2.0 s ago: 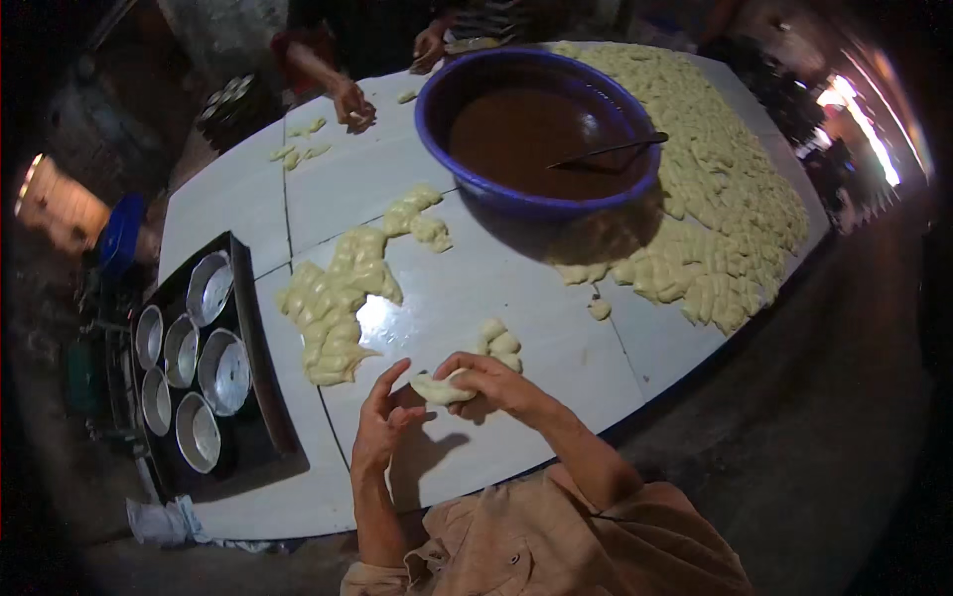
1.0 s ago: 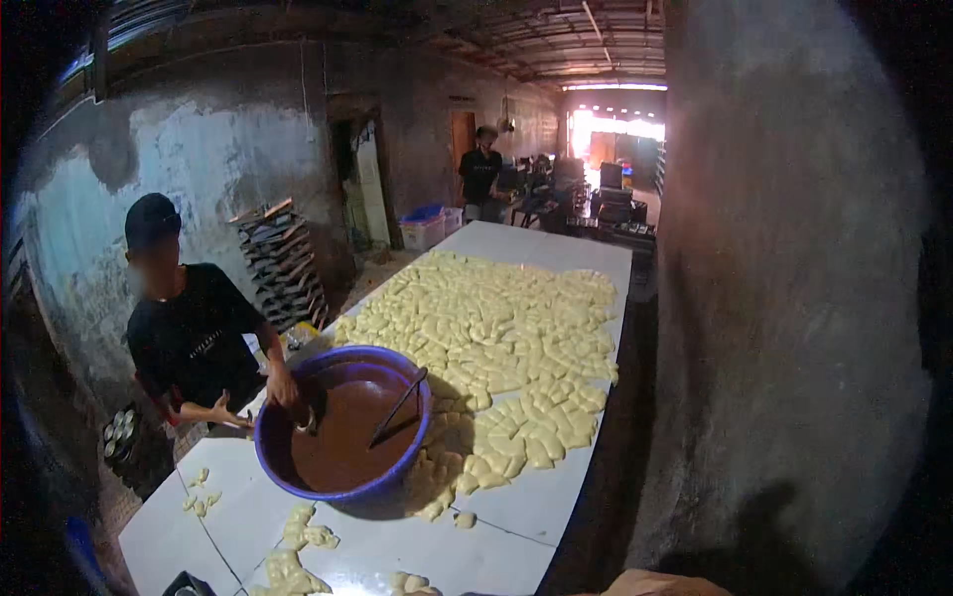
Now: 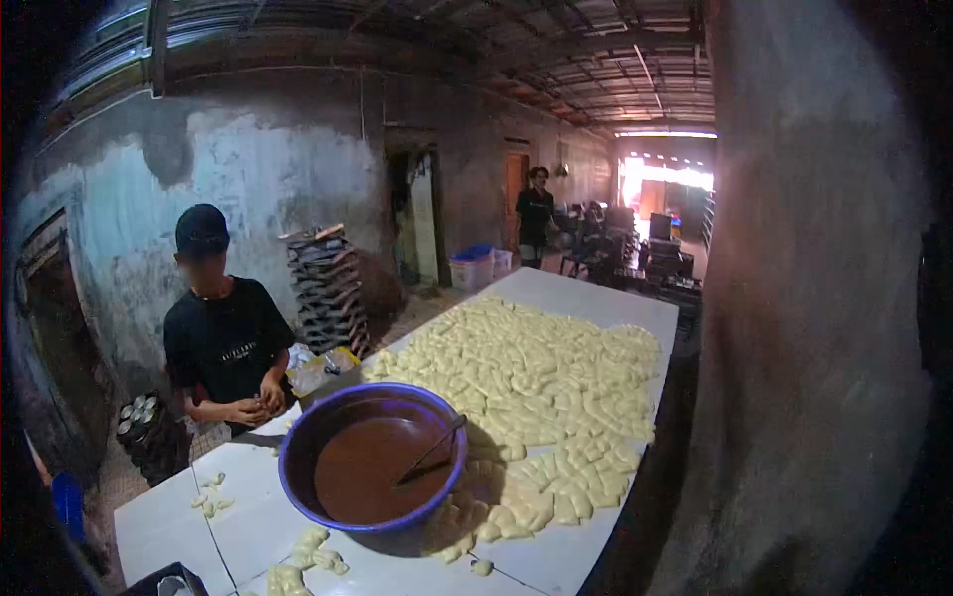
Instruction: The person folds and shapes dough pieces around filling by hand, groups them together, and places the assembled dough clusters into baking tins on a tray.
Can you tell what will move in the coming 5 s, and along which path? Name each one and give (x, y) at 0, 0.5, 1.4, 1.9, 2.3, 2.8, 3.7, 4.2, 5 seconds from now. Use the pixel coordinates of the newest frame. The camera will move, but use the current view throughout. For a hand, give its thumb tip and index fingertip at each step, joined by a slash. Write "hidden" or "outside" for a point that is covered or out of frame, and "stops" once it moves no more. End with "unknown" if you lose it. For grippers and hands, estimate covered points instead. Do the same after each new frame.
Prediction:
pale dough piece: hidden (407, 529) (374, 505) (386, 552) (378, 585) (387, 591) outside stops
left hand: outside outside/(404, 590) outside (367, 563)/(386, 551) (373, 586)/(373, 580) (380, 589)/(384, 584) outside outside outside
right hand: outside (410, 514)/(406, 509) (372, 507)/(378, 508) (375, 527)/(370, 528) (388, 589)/(373, 577) (398, 595)/(387, 585) (427, 591)/(429, 591) (443, 595)/(440, 590) outside

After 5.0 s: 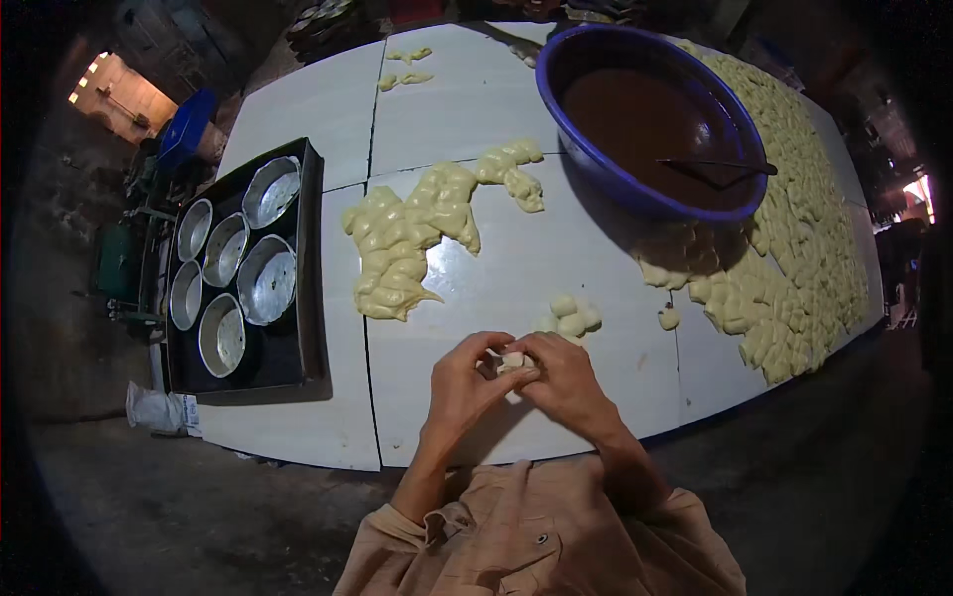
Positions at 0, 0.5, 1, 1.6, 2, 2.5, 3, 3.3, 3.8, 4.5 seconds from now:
pale dough piece: (514, 362) (533, 352) (584, 352) (601, 320) (599, 293) (652, 168) (649, 180) (603, 230) (576, 242) (594, 289)
left hand: (526, 367)/(509, 341) (510, 347)/(509, 347) (412, 302)/(401, 287) (417, 306)/(361, 277) (609, 307)/(593, 249) (577, 294)/(565, 268) (614, 227)/(621, 226) (573, 230)/(576, 225) (577, 232)/(573, 229) (586, 279)/(583, 278)
right hand: (514, 377)/(514, 350) (536, 342)/(515, 339) (605, 328)/(577, 339) (589, 325)/(602, 315) (611, 278)/(610, 268) (648, 168)/(649, 169) (650, 147)/(642, 148) (623, 227)/(618, 212) (572, 264)/(575, 249) (590, 265)/(598, 272)

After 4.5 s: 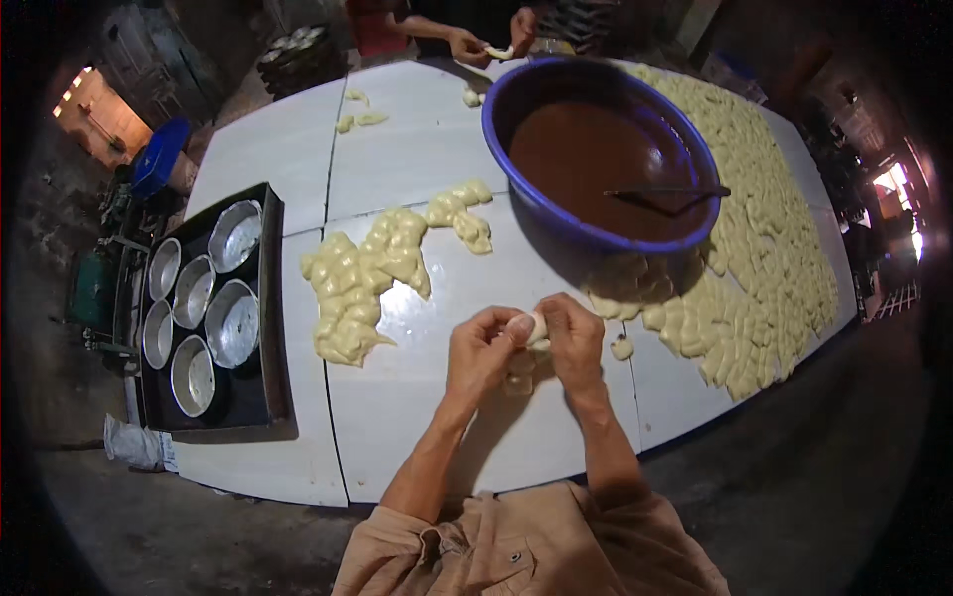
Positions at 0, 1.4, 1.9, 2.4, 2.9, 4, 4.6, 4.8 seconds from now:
cluster of filled dough balls: (520, 374) (358, 372) (258, 330) (235, 349) stops
pale dough piece: (472, 231) (472, 231) (472, 231) (472, 231) (490, 296) (490, 391) (508, 377) (503, 387)
left hand: (530, 321)/(530, 319) (367, 401)/(343, 340) (264, 353)/(249, 320) (250, 364)/(222, 320) (438, 364)/(423, 318) (495, 406)/(485, 344) (481, 389)/(486, 378) (480, 388)/(490, 365)
right hand: (534, 307)/(544, 312) (386, 361)/(374, 334) (267, 328)/(264, 313) (488, 241)/(513, 224) (489, 290)/(498, 285) (493, 386)/(491, 377) (495, 384)/(497, 376) (503, 393)/(505, 383)

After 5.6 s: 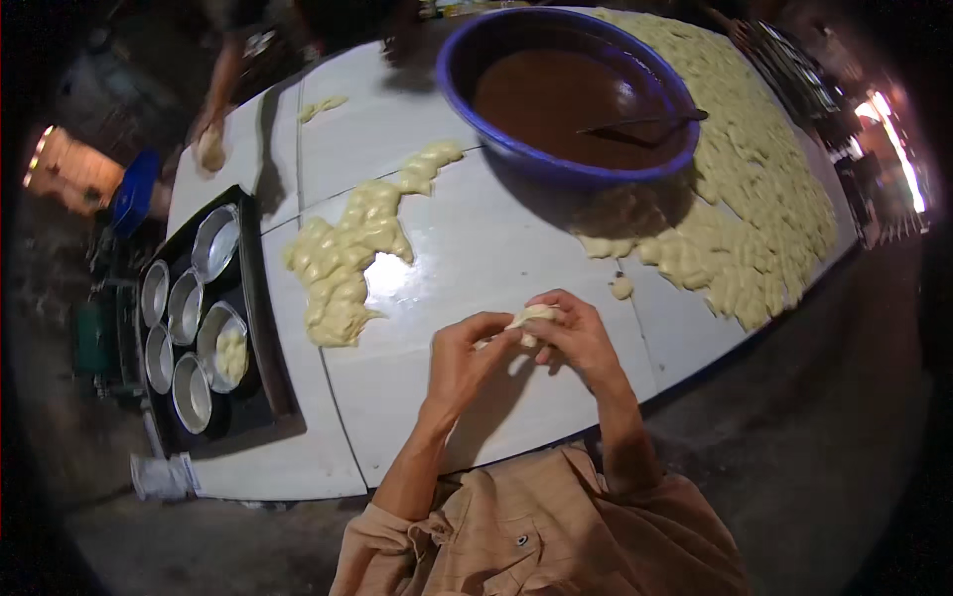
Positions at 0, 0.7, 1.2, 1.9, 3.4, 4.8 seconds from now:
pale dough piece: (535, 319) (575, 276) (569, 163) (562, 200) (604, 124) (598, 224)
left hand: (522, 340)/(512, 317) (609, 302)/(554, 231) (527, 282)/(521, 265) (552, 249)/(562, 236) (530, 262)/(536, 250) (575, 252)/(580, 238)
right hand: (528, 323)/(525, 304) (591, 260)/(580, 251) (569, 164)/(567, 159) (565, 168)/(560, 175) (593, 92)/(593, 104) (633, 194)/(615, 194)

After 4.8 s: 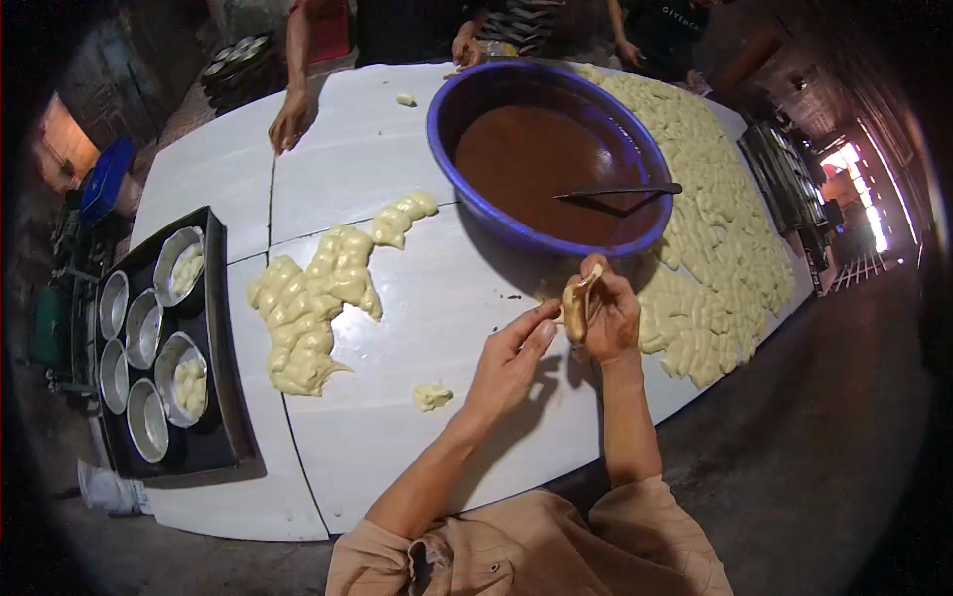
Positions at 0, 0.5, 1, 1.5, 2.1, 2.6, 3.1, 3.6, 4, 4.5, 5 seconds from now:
pale dough piece: (576, 305) (515, 349) (504, 346) (495, 342) (491, 351) (494, 362) (481, 365) (489, 364) (483, 372) (486, 379) (495, 405)
left hand: (548, 326)/(553, 309) (487, 341)/(502, 347) (472, 340)/(485, 332) (489, 358)/(483, 339) (479, 349)/(471, 332) (481, 344)/(484, 334) (470, 343)/(479, 340) (481, 360)/(485, 350) (489, 365)/(490, 357) (480, 359)/(487, 361) (485, 373)/(489, 390)
right hand: (609, 272)/(592, 271) (543, 346)/(524, 328) (519, 364)/(506, 323) (496, 378)/(495, 311) (492, 359)/(492, 335) (495, 354)/(489, 346) (487, 361)/(484, 352) (484, 373)/(490, 358) (493, 362)/(499, 356) (495, 364)/(493, 363) (507, 402)/(502, 386)

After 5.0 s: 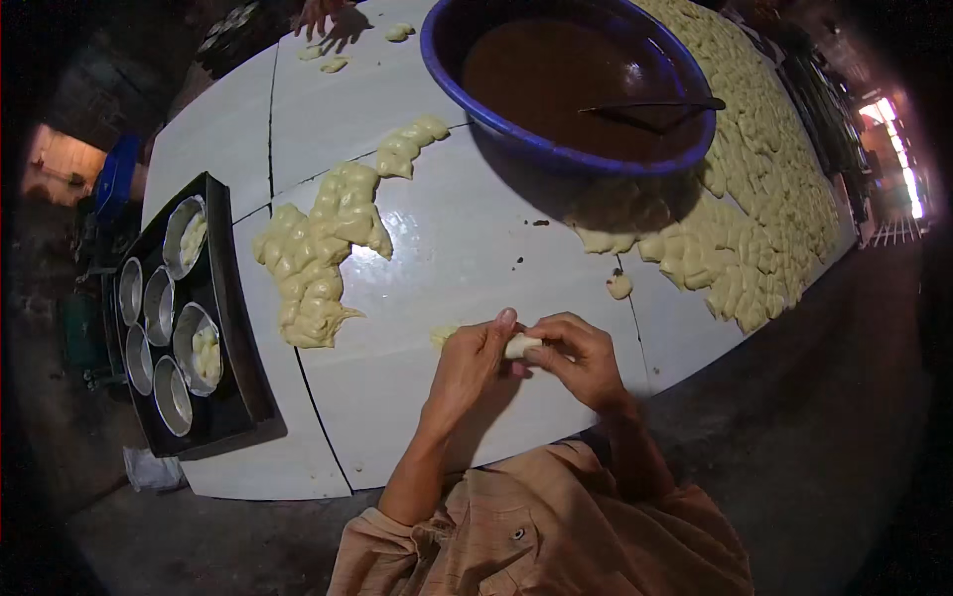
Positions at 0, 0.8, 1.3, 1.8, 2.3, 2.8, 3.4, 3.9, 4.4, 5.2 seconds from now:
pale dough piece: hidden (715, 304) (703, 372) (699, 356) (694, 375) (657, 347) (586, 275) (526, 260) (555, 254) (562, 322)
left hand: (510, 311)/(516, 330) (528, 345)/(518, 294) (686, 384)/(691, 329) (698, 325)/(715, 317) (717, 316)/(713, 320) (654, 328)/(650, 320) (565, 306)/(559, 266) (504, 281)/(498, 259) (484, 285)/(464, 229) (600, 328)/(550, 258)
right hand: (534, 345)/(530, 326) (708, 312)/(727, 303) (705, 377)/(709, 368) (693, 354)/(701, 360) (697, 389)/(703, 382) (674, 339)/(674, 325) (582, 284)/(573, 261) (516, 258)/(509, 252) (570, 264)/(549, 235) (570, 312)/(561, 288)

